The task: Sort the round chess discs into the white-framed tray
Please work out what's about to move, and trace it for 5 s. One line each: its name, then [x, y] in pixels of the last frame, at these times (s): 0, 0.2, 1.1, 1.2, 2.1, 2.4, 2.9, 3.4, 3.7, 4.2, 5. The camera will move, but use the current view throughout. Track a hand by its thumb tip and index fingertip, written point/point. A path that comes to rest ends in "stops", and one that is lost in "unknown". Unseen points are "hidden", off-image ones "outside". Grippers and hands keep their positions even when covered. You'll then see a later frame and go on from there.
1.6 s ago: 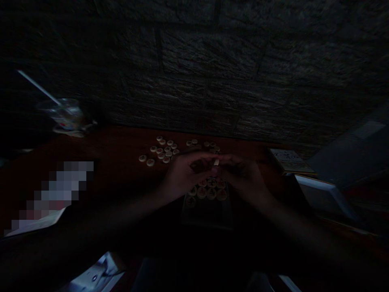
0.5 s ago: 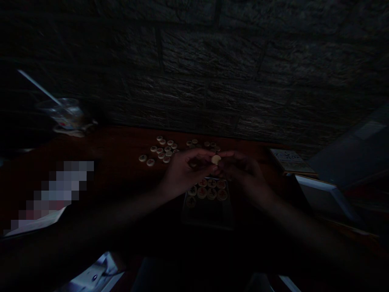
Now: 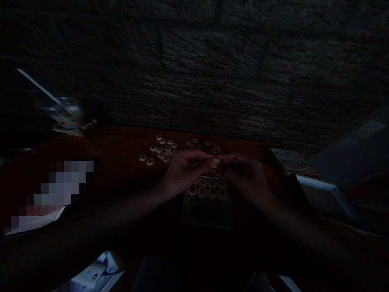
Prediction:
round wooden chess disc with dark character: [216, 162] [218, 164] [217, 164] [217, 165] [216, 161] [217, 166] [215, 159] [214, 162] [216, 164] [191, 199] [191, 200]
left hand: [215, 164]/[216, 160] [217, 167]/[220, 160] [219, 169]/[219, 162] [220, 171]/[221, 161] [216, 165]/[219, 157] [218, 170]/[221, 162] [217, 167]/[220, 156] [218, 159]/[222, 157] [214, 155]/[218, 153] [200, 151]/[203, 153] [197, 155]/[202, 155]
right hand: [217, 168]/[216, 161] [215, 167]/[217, 162] [216, 163]/[214, 165] [216, 162]/[214, 165] [216, 167]/[215, 160] [215, 168]/[216, 165] [217, 164]/[214, 158] [217, 170]/[214, 158] [216, 172]/[215, 162] [195, 206]/[190, 201] [191, 207]/[191, 208]

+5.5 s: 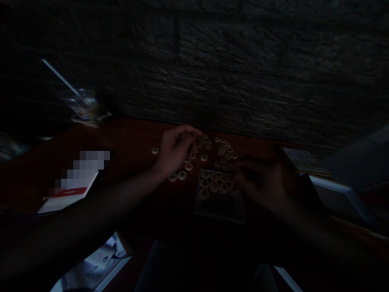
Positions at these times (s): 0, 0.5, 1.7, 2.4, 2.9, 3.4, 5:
left hand: [197, 133]/[202, 137] [191, 134]/[183, 147] [185, 128]/[177, 143] [187, 131]/[176, 145] [190, 134]/[180, 148] unknown
right hand: [231, 168]/[229, 171] [246, 147]/[242, 152] [242, 146]/[241, 158] [260, 136]/[242, 151] [258, 136]/[240, 151] [255, 137]/[241, 153] [278, 132]/[253, 144]

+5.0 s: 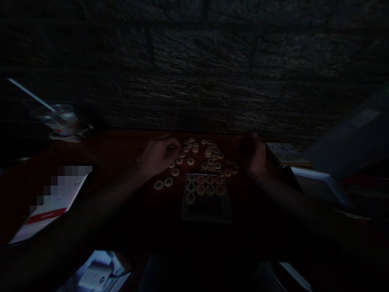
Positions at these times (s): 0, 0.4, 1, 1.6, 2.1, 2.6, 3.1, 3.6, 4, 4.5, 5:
round wooden chess disc with red character: [230, 161] [230, 161] [229, 160] [217, 158] [213, 160] [213, 163] [212, 161] [212, 161] [214, 164] [211, 157] [211, 159]
left hand: [178, 148]/[180, 151] [179, 150]/[181, 148] [179, 152]/[182, 150] [207, 153]/[208, 153] [213, 161]/[214, 156] [215, 167]/[217, 162] [213, 162]/[214, 157] [216, 166]/[218, 158] [216, 171]/[220, 159] [213, 163]/[216, 154] [213, 163]/[214, 159]
right hand: [255, 130]/[236, 142] [252, 133]/[240, 139] [227, 162]/[231, 168] [213, 161]/[213, 154] [215, 162]/[212, 156] [210, 163]/[213, 163] [213, 165]/[211, 159] [212, 165]/[213, 160] [211, 166]/[214, 165] [212, 162]/[210, 155] [211, 169]/[211, 160]

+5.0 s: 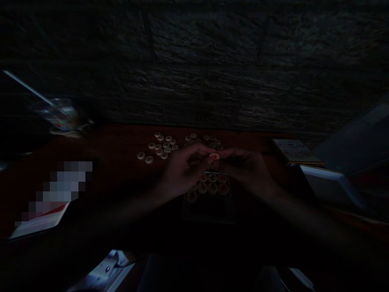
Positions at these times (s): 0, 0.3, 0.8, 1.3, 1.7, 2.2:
left hand: [216, 160]/[218, 156] [216, 158]/[218, 157] [218, 167]/[221, 161] [221, 170]/[218, 165] [218, 161]/[218, 157] [216, 156]/[216, 153]
right hand: [214, 167]/[215, 158] [213, 167]/[212, 159] [214, 163]/[216, 164] [214, 163]/[216, 166] [214, 165]/[214, 160] [214, 165]/[215, 157]

